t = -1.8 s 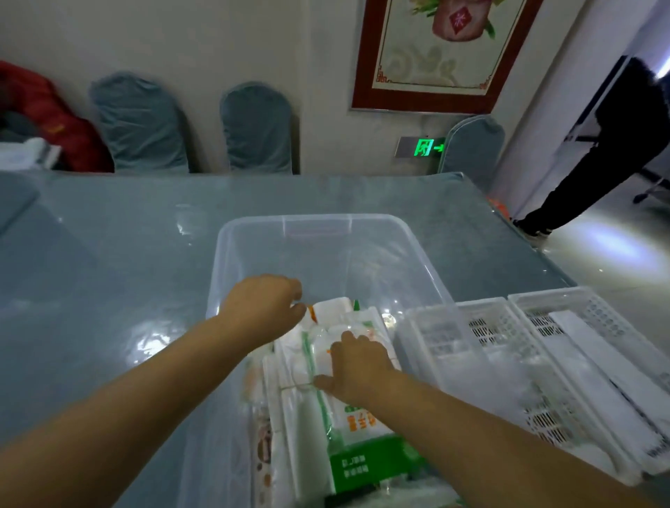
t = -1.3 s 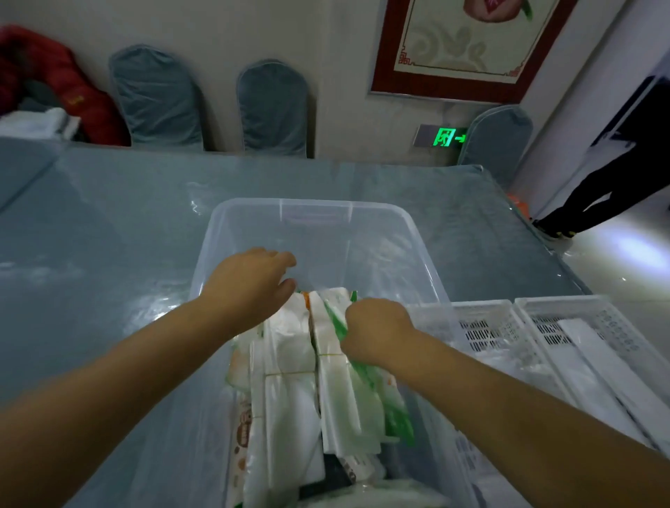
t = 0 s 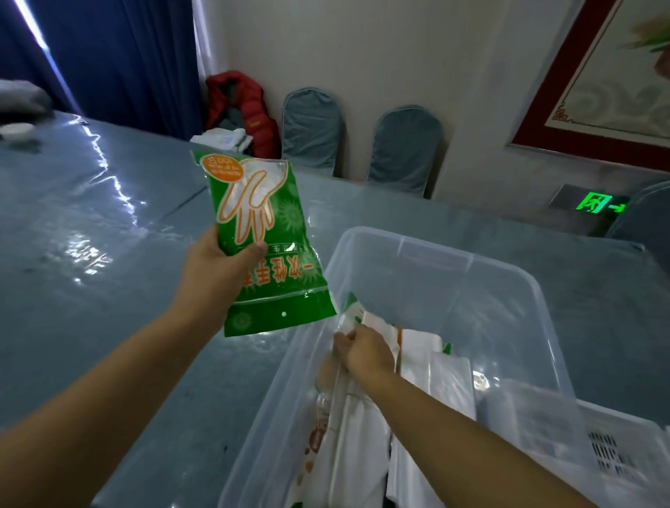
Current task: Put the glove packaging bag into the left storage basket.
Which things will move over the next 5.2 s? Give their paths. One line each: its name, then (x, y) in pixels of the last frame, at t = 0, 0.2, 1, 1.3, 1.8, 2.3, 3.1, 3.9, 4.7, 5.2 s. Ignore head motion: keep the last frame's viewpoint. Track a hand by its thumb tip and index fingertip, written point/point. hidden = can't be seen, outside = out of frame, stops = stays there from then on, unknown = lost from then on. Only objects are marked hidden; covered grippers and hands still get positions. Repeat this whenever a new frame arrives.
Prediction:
green glove packet: (264, 246) (266, 244) (370, 250) (403, 211) (530, 377) outside outside (615, 399) (566, 397) (570, 396)
green glove packet with price sticker: (351, 314) (341, 328) (509, 275) (574, 349) (615, 418) outside outside (608, 406) (581, 444) (587, 446)
left hand: (264, 242)/(256, 226) (267, 243)/(260, 222) (371, 244)/(377, 231) (408, 208)/(420, 194) (619, 362)/(646, 376) outside (660, 354)/(635, 320) outside (613, 499)/(611, 423) (612, 490)/(610, 432)
right hand: (336, 330)/(342, 344) (345, 337)/(344, 347) (545, 285)/(562, 292) (625, 334)/(628, 340) outside outside outside (665, 415)/outside (612, 442)/(611, 421) (607, 396)/(616, 408)

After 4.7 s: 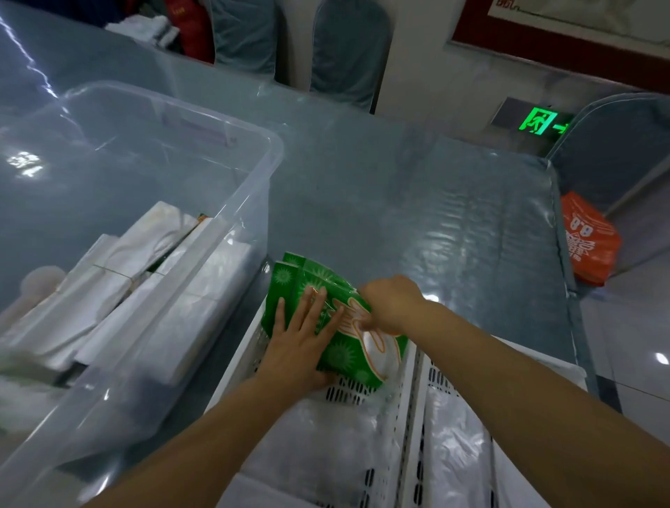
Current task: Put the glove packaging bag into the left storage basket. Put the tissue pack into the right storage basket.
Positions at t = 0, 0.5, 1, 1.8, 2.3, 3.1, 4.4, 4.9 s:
green glove packet: (325, 281) (333, 282) (328, 281) (326, 279) (334, 284) (347, 291) stops
long banded white bundle: (120, 274) (120, 274) (120, 274) (120, 274) (120, 274) (106, 280) (180, 182) (175, 177)
long banded white bundle: (157, 279) (157, 279) (157, 279) (157, 279) (157, 279) (157, 279) (153, 293) (126, 247)
left hand: (338, 373)/(341, 301) (339, 365)/(348, 312) (344, 355)/(339, 303) (322, 334)/(335, 305) (44, 197)/(55, 163) outside (151, 273)/(152, 273) (126, 219)/(128, 214)
right hand: (354, 323)/(366, 306) (369, 283)/(372, 294) (370, 282)/(374, 296) (385, 304)/(383, 298) (178, 197)/(165, 189) (74, 263)/(124, 234) (161, 165)/(164, 163) (160, 158)/(151, 154)

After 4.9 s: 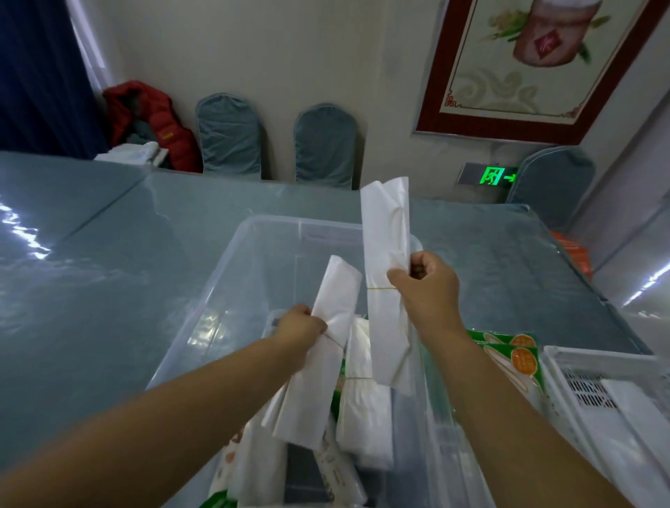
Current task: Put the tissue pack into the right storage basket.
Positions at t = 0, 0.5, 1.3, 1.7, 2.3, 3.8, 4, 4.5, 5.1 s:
long banded white bundle: (387, 283) (352, 277) (520, 242) outside outside outside outside outside outside
long banded white bundle: (319, 351) (324, 271) (481, 270) outside hidden hidden hidden hidden hidden
flat folded white bag: (641, 424) (641, 424) (641, 424) (641, 424) outside outside outside outside outside
left hand: (323, 327)/(320, 322) (332, 266)/(330, 258) (497, 193)/(489, 194) outside outside outside (669, 480)/outside outside outside
right hand: (391, 272)/(398, 271) (344, 267)/(353, 261) (535, 215)/(536, 209) outside outside outside outside outside outside

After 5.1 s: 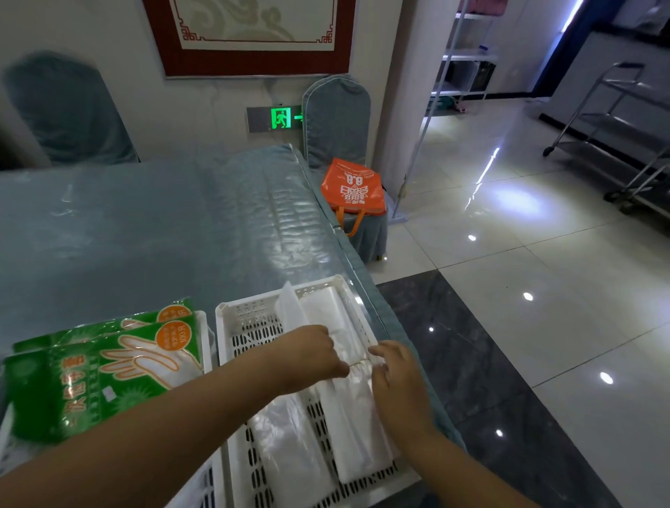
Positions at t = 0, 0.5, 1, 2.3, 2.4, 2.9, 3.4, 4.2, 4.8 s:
long banded white bundle: (351, 361) (341, 381) stops
flat folded white bag: (325, 372) (357, 373) (344, 363) (335, 362) (335, 362) (335, 362) hidden hidden hidden
left hand: (321, 364)/(339, 362) (359, 371)/(384, 333) (341, 339)/(313, 304) (336, 325)/(334, 298) (329, 322)/(331, 293) (103, 325)/(110, 309) outside outside outside
right hand: (377, 364)/(367, 348) (394, 378)/(388, 374) (360, 385)/(357, 374) (322, 383)/(341, 335) (321, 375)/(336, 334) (188, 309)/(179, 305) outside outside outside

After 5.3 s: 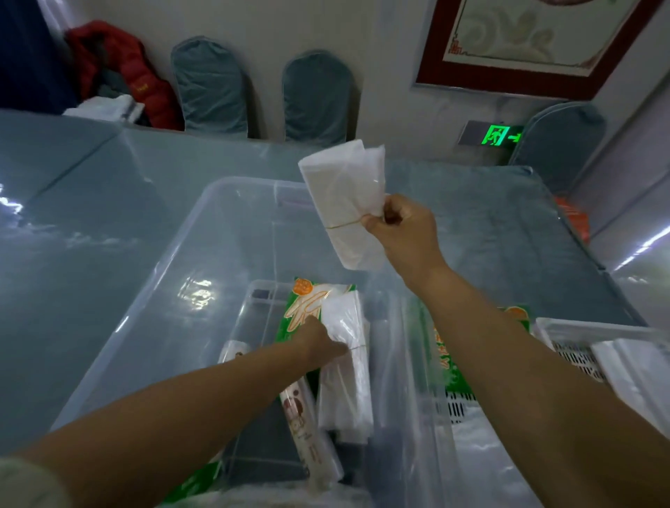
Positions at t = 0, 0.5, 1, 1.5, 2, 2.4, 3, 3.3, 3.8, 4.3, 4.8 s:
short banded white bundle: (348, 207) (344, 209) (287, 246) (461, 232) outside hidden hidden hidden hidden hidden hidden
glossy banded white bundle: (345, 361) (324, 329) (331, 235) (507, 250) outside outside outside outside (649, 465) (641, 458) (640, 477)
folded clear plastic bag: (645, 470) (645, 470) (645, 470) (645, 470) (645, 470) (643, 478) (637, 474) (644, 397) (606, 386) (634, 421) outside
left hand: (347, 348)/(318, 322) (330, 315)/(321, 308) (280, 220)/(299, 226) (518, 236)/(515, 227) outside (633, 463)/outside (630, 443)/(638, 451) (620, 404)/(653, 411) (580, 402)/(614, 395) (601, 414)/(629, 416) (643, 445)/(642, 454)
right hand: (365, 219)/(373, 224) (360, 220)/(367, 225) (340, 214)/(344, 220) (523, 221)/(528, 199) outside outside outside outside (646, 453)/(650, 432) (636, 471)/(643, 429) outside

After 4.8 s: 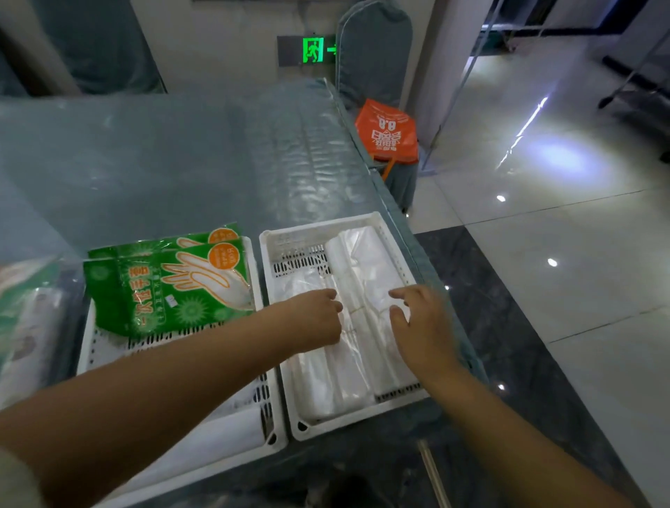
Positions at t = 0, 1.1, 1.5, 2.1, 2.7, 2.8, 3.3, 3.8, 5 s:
folded clear plastic bag: (340, 346) (325, 339) (323, 341) (316, 346) (319, 346) (319, 346) (315, 347) (314, 344) (314, 320)
left hand: (314, 322)/(318, 329) (313, 305)/(351, 297) (311, 301)/(347, 293) (293, 305)/(329, 279) (286, 313)/(305, 286) (258, 290)/(277, 262) (119, 293)/(142, 262) (258, 328)/(275, 306) (296, 270)/(311, 262)
right hand: (394, 304)/(389, 292) (317, 366)/(340, 327) (320, 364)/(334, 334) (318, 353)/(327, 317) (353, 317)/(363, 286) (329, 309)/(333, 282) (308, 324)/(326, 317) (302, 326)/(342, 322) (300, 327)/(322, 285)

